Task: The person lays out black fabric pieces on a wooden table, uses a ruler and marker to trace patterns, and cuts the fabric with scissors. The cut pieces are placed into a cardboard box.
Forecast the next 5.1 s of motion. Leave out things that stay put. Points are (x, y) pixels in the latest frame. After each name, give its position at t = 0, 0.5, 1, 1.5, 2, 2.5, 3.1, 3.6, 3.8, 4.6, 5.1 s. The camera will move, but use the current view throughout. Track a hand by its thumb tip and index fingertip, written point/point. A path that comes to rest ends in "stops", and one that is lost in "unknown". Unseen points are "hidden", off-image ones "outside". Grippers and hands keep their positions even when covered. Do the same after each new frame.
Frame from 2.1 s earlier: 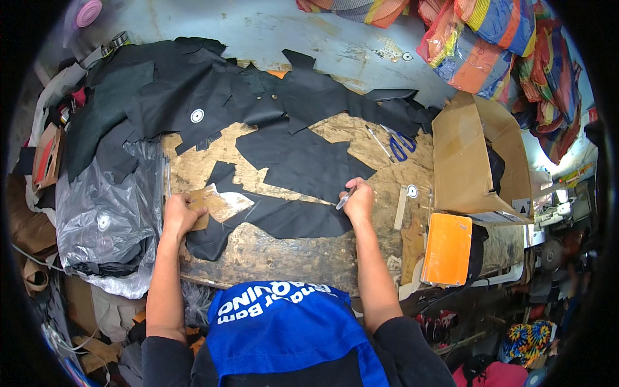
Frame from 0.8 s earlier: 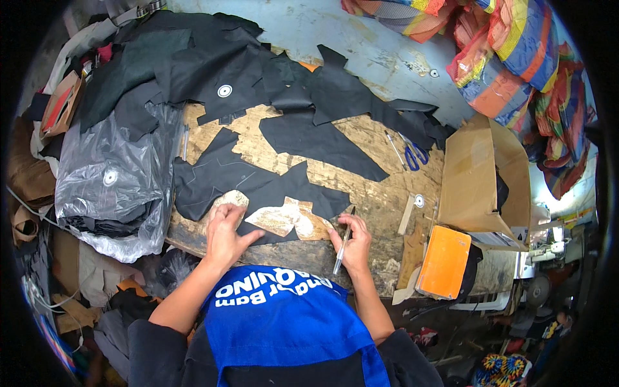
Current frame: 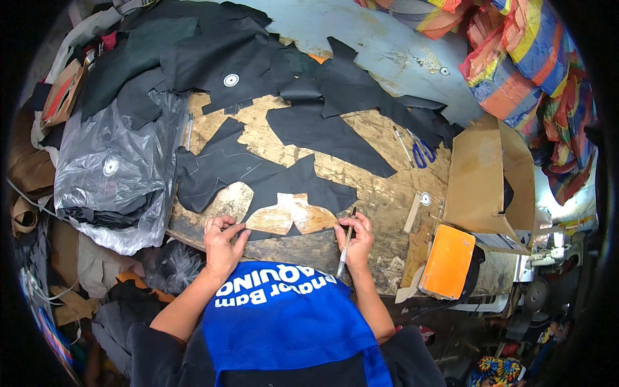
clear marking pen: (345, 247) (370, 246) (281, 207) (298, 186) (293, 191) (320, 194) (370, 238) (298, 234) (280, 237) (327, 230) (327, 236)
wing-shaped cardboard template: (292, 214) (291, 213) (295, 210) (280, 215) (276, 214) (279, 209) (291, 207) (294, 217) stops
left hand: (248, 234)/(242, 225) (319, 272)/(314, 238) (317, 274)/(308, 248) (310, 266)/(305, 231) (300, 258)/(294, 235) (295, 255)/(298, 225) (303, 234)/(310, 214) (317, 204)/(311, 213) (318, 203)/(311, 216) (313, 200)/(305, 215) (311, 202)/(301, 213)
right hand: (336, 226)/(343, 222) (358, 214)/(356, 207) (256, 220)/(256, 218) (279, 196)/(283, 199) (283, 189)/(285, 191) (307, 192)/(307, 195) (345, 228)/(345, 229) (265, 236)/(263, 229) (257, 234)/(255, 229) (295, 234)/(297, 232) (306, 230)/(307, 228)

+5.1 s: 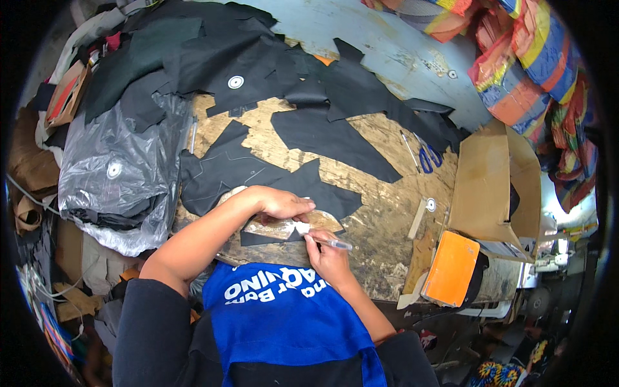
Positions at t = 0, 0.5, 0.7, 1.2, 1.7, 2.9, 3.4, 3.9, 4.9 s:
clear marking pen: (331, 242) (342, 242) (337, 243) (372, 242) (354, 246) (353, 253) (346, 276) (444, 271) (411, 202)
wing-shaped cardboard template: (295, 223) (296, 222) (298, 223) (296, 208) (234, 193) (200, 180) (318, 241) (431, 252) (431, 252)
narrow cardboard ruler strip: (417, 220) (417, 220) (417, 220) (417, 220) (417, 220) (417, 220) (417, 220) (417, 220) (419, 196)
triangular black fabric piece: (309, 192) (309, 192) (309, 192) (309, 192) (309, 192) (309, 192) (309, 192) (302, 203) (293, 227)
left hand: (315, 208)/(305, 217) (311, 210)/(304, 220) (308, 210)/(301, 222) (277, 236)/(283, 212) (214, 216)/(205, 217) (183, 208)/(181, 200) (276, 254)/(273, 224) (257, 231)/(248, 208) (258, 225)/(259, 207)
right hand: (310, 235)/(310, 233) (316, 239)/(317, 236) (314, 239)/(314, 237) (343, 231)/(341, 229) (327, 234)/(329, 232) (328, 229)/(331, 222) (344, 250)/(344, 231) (447, 263)/(459, 262) (416, 201)/(423, 199)

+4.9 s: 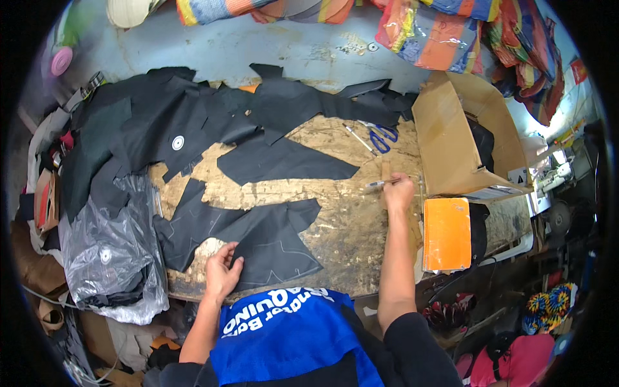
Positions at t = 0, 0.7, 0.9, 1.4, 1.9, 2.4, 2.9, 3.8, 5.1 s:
clear marking pen: (382, 183) (341, 202) (342, 205) (347, 208) (340, 209) (325, 214) (333, 199) (318, 231) (310, 232)
narrow cardboard ruler strip: (387, 174) (333, 185) (332, 187) (332, 190) (319, 192) (301, 196) (318, 183) (320, 192) (320, 192)
triangular black fabric piece: (270, 252) (280, 221) (282, 233) (284, 244) stops
left hand: (241, 260)/(237, 243) (251, 226)/(248, 208) (252, 230)/(253, 213) (250, 242)/(249, 225) (248, 244)/(247, 225) (247, 244)/(246, 223) (247, 243)/(246, 222) (248, 242)/(246, 226) (245, 245)/(244, 232)
right hand: (386, 180)/(393, 175) (336, 186)/(344, 181) (334, 189)/(342, 182) (333, 191)/(341, 183) (326, 195)/(329, 189) (309, 199)/(310, 193) (327, 187)/(329, 181) (308, 215)/(311, 211) (304, 219)/(306, 212)

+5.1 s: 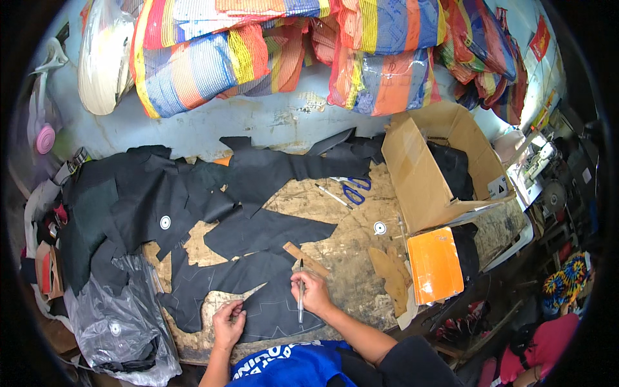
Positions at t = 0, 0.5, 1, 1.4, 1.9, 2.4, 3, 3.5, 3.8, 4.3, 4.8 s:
clear marking pen: (301, 295) (301, 293) (322, 276) (239, 258) (293, 241) (314, 287) (353, 284) (351, 271) (333, 288) (507, 158) (323, 280)
narrow cardboard ruler strip: (306, 259) (306, 259) (306, 259) (306, 259) (306, 259) (298, 260) (340, 268) (324, 250) (308, 284) (295, 273) (283, 262)
triangular black fabric piece: (276, 310) (273, 307) (283, 310) (277, 317) (281, 313) (282, 309) (289, 309) (264, 315) (278, 302) (464, 133) hidden
long irregular black fabric piece: (222, 278) (222, 278) (222, 278) (222, 278) (222, 278) (222, 278) (222, 278) (222, 278) (222, 278) (223, 269) (254, 290)
left hand: (243, 313)/(240, 302) (246, 314)/(240, 301) (259, 309)/(234, 287) (261, 308)/(241, 290) (262, 313)/(245, 299) (253, 324)/(243, 317) (253, 321)/(248, 310) (226, 318)/(230, 312) (238, 309)/(237, 299) (252, 279)/(246, 275) (300, 322)/(279, 291)
right hand: (293, 283)/(294, 278) (294, 285)/(295, 278) (288, 264)/(285, 253) (219, 268)/(222, 271) (268, 248)/(267, 252) (307, 273)/(311, 259) (343, 281)/(350, 264) (330, 267)/(337, 246) (291, 295)/(290, 277) (496, 146)/(504, 158) (296, 258)/(294, 253)

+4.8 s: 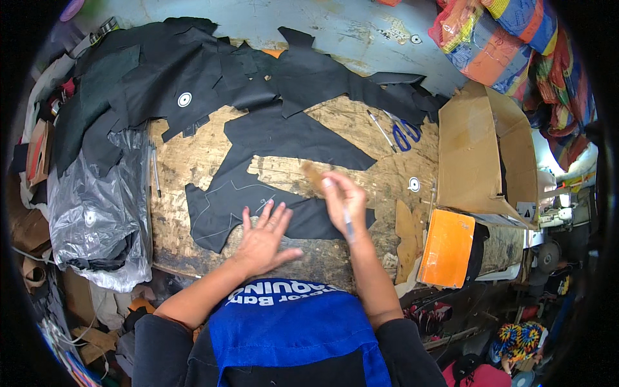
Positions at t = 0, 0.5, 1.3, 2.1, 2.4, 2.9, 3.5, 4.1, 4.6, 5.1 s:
clear marking pen: (346, 215) (338, 207) (373, 195) (303, 185) (300, 183) (298, 185) (357, 206) (317, 200) (359, 199) (305, 199)
narrow cardboard ruler strip: (315, 178) (300, 204) (299, 197) (306, 198) (306, 197) (307, 198) (310, 199) (293, 195) (305, 198) (302, 200)
long irregular black fabric piece: (266, 201) (250, 197) stops
left hand: (299, 253)/(289, 210) (307, 245)/(307, 218) (317, 248)/(313, 213) (318, 249)/(312, 216) (317, 251)/(313, 216) (314, 251)/(311, 217) (332, 202)/(318, 191) (333, 168)/(316, 180) (328, 178)/(312, 186) (324, 172)/(307, 195)
right hand: (327, 180)/(326, 173) (327, 186)/(330, 178) (346, 181)/(343, 174) (278, 196)/(280, 194) (275, 193)/(277, 193) (279, 187)/(280, 187) (337, 196)/(339, 198) (292, 198)/(294, 197) (330, 200)/(331, 201) (286, 200)/(288, 197)

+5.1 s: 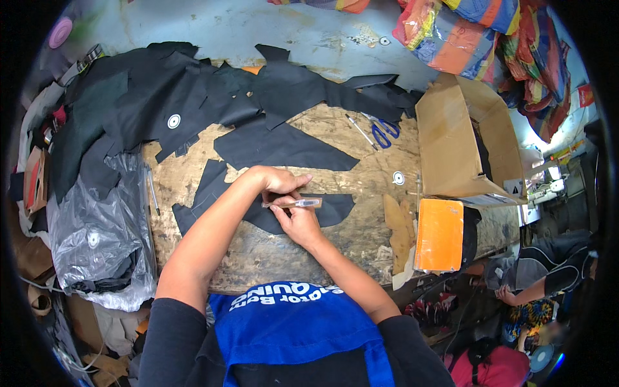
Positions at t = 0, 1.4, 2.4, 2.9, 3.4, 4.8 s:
clear marking pen: (296, 203) (311, 182) (333, 243) (333, 229) (299, 207) (342, 210)
narrow cardboard ruler strip: (292, 202) (290, 202) (290, 220) (287, 220) (290, 217) hidden
left hand: (311, 177)/(297, 200) (318, 242)/(307, 211) (308, 263)/(304, 232) (311, 265)/(305, 231) (312, 266)/(306, 233) (319, 217)/(310, 212)
right hand: (278, 206)/(280, 203) (288, 191)/(291, 191) (317, 223)/(314, 218) (313, 212)/(313, 205) (271, 217)/(272, 216) (315, 217)/(316, 220)

